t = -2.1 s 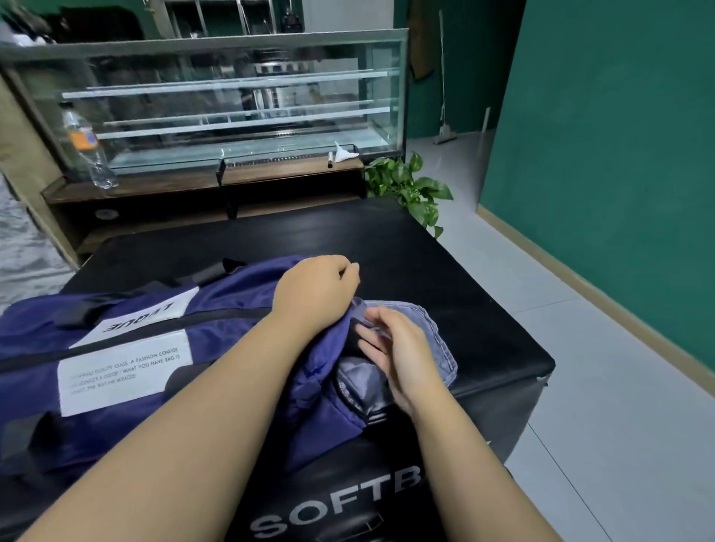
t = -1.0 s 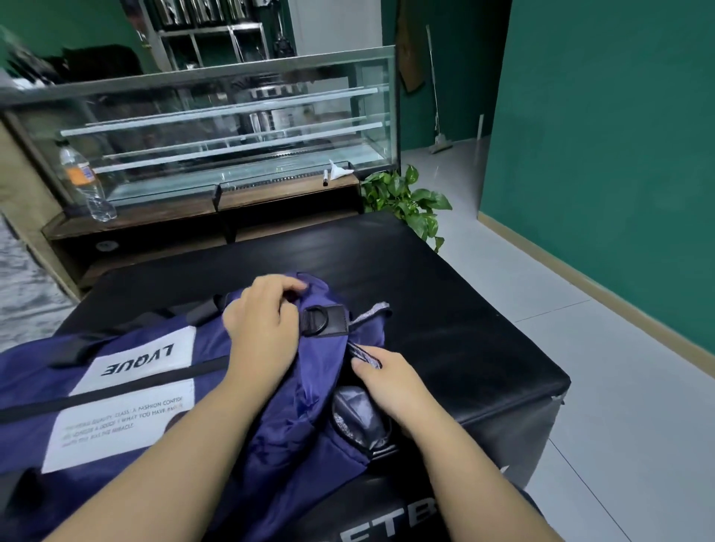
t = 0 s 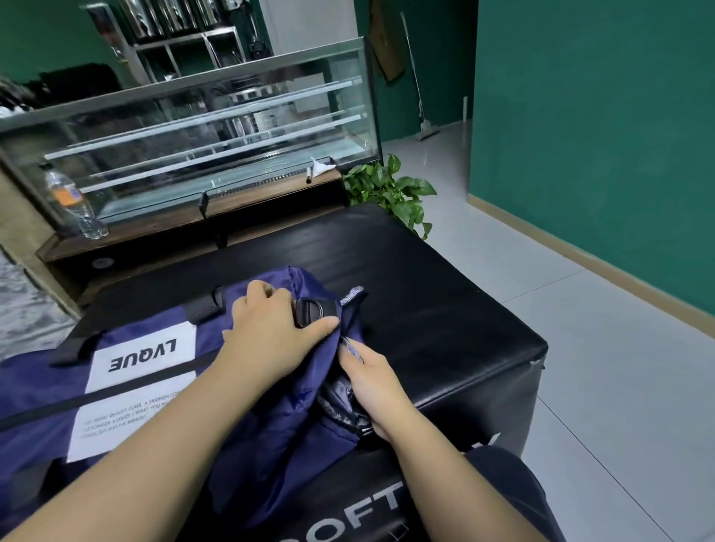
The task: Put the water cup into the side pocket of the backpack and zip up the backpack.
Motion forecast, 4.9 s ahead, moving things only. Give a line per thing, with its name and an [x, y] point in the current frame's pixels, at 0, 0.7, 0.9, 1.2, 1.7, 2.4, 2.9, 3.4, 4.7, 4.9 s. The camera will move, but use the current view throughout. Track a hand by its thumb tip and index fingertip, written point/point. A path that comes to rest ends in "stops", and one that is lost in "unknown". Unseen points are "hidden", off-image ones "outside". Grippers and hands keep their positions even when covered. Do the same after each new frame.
purple duffel bag with white label: [173, 397] [170, 400] [170, 384] [173, 381] [170, 386] [163, 384] [165, 387] [165, 388] [170, 401] [181, 398]
left hand: [337, 317]/[295, 324] [282, 289]/[270, 310] [291, 256]/[285, 269] [295, 253]/[298, 271] [304, 290]/[322, 280] [315, 288]/[333, 303] [317, 285]/[332, 302] [315, 286]/[329, 304] [324, 271]/[313, 286] [324, 267]/[320, 273]
right hand: [337, 344]/[320, 351] [338, 332]/[326, 316] [320, 349]/[312, 322] [312, 368]/[297, 348] [351, 330]/[332, 312] [355, 317]/[353, 287] [327, 304]/[325, 307] [344, 307]/[347, 318] [317, 251]/[327, 268] [335, 277]/[324, 275]

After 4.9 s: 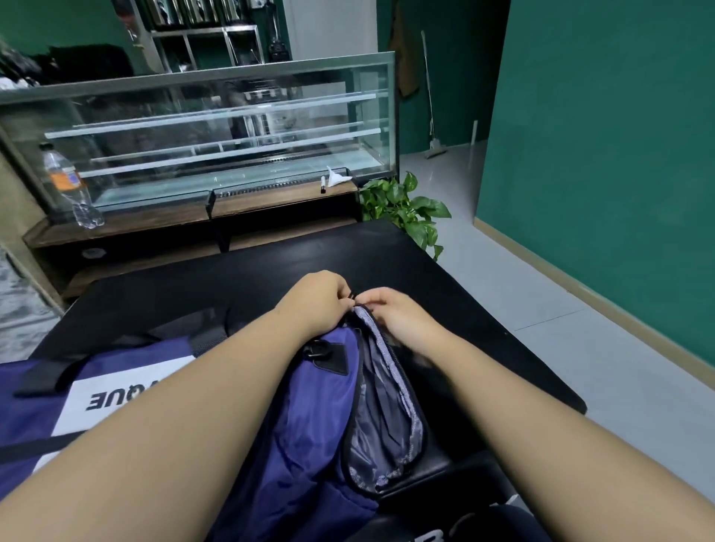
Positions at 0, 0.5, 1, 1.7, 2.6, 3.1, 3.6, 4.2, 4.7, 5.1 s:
purple duffel bag with white label: [179, 441] [182, 437] [175, 426] [127, 467] [106, 507] [137, 470] [114, 512] [247, 431] stops
left hand: [351, 298]/[346, 303] [360, 289]/[352, 299] [383, 345]/[373, 350] [365, 410]/[359, 407] [354, 494]/[364, 521] [386, 526]/[387, 522] [244, 499]/[225, 449] outside outside outside
right hand: [362, 310]/[351, 306] [350, 321]/[343, 331] [357, 334]/[358, 340] [369, 392]/[350, 372] [368, 364]/[345, 369] [378, 350]/[357, 360] [309, 395]/[344, 377] [433, 290]/[408, 271] [233, 433]/[232, 396] [246, 422]/[238, 401]

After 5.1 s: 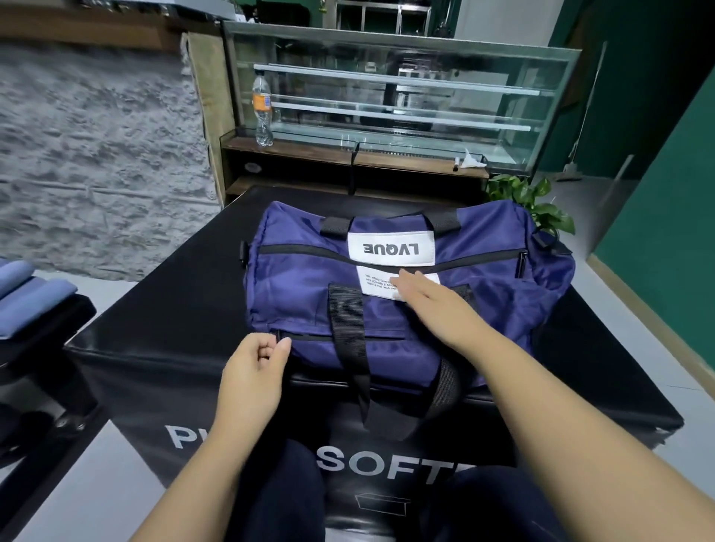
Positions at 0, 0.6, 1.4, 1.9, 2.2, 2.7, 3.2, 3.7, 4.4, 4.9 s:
purple duffel bag with white label: [393, 291] [395, 297] [397, 294] [399, 297] [400, 301] [401, 297] [426, 289] [411, 301] [396, 290] [418, 296]
left hand: [285, 339]/[282, 356] [260, 343]/[269, 357] [404, 362]/[399, 355] [309, 324]/[296, 260] [314, 306]/[292, 303] [424, 324]/[383, 331] [457, 264]/[427, 291] [343, 346]/[321, 334] [329, 323]/[317, 355] [342, 331]/[348, 360]
right hand: [395, 284]/[384, 275] [407, 279]/[391, 282] [403, 290]/[393, 283] [428, 362]/[437, 325] [443, 350]/[464, 369] [454, 281]/[440, 294] [439, 348]/[462, 269] [444, 309]/[450, 317] [456, 225]/[467, 266] [340, 356]/[337, 336]

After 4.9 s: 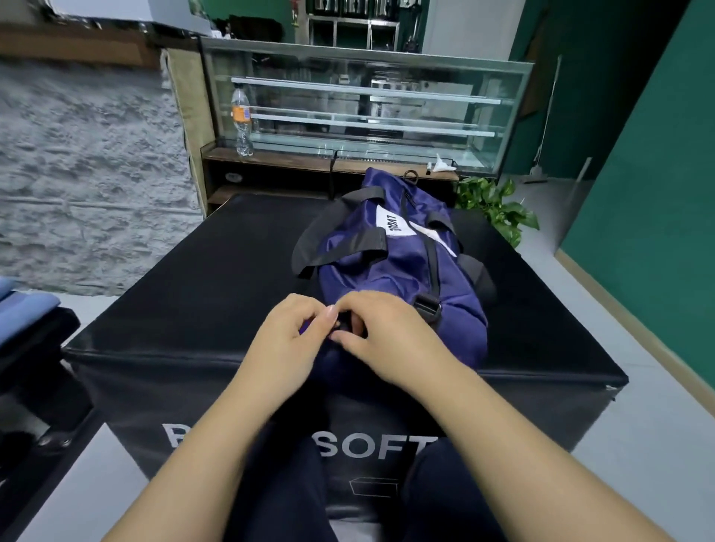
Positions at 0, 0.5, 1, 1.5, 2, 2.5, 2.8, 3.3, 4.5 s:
purple duffel bag with white label: [397, 274] [399, 278] [404, 284] [379, 272] [375, 279] [372, 284] [371, 282] [374, 282] [362, 282]
left hand: [332, 307]/[339, 330] [338, 283]/[331, 289] [341, 292]/[337, 304] [478, 326]/[484, 332] [345, 277]/[356, 267] [291, 245]/[282, 244] [267, 231]/[271, 240] [341, 247]/[342, 261] [371, 259]/[357, 253]
right hand: [331, 329]/[328, 313] [378, 312]/[383, 314] [506, 308]/[500, 314] [483, 246]/[478, 237] [433, 283]/[435, 258] [436, 288]/[431, 278] [437, 291]/[427, 281] [435, 294]/[428, 283] [377, 270]/[387, 262]

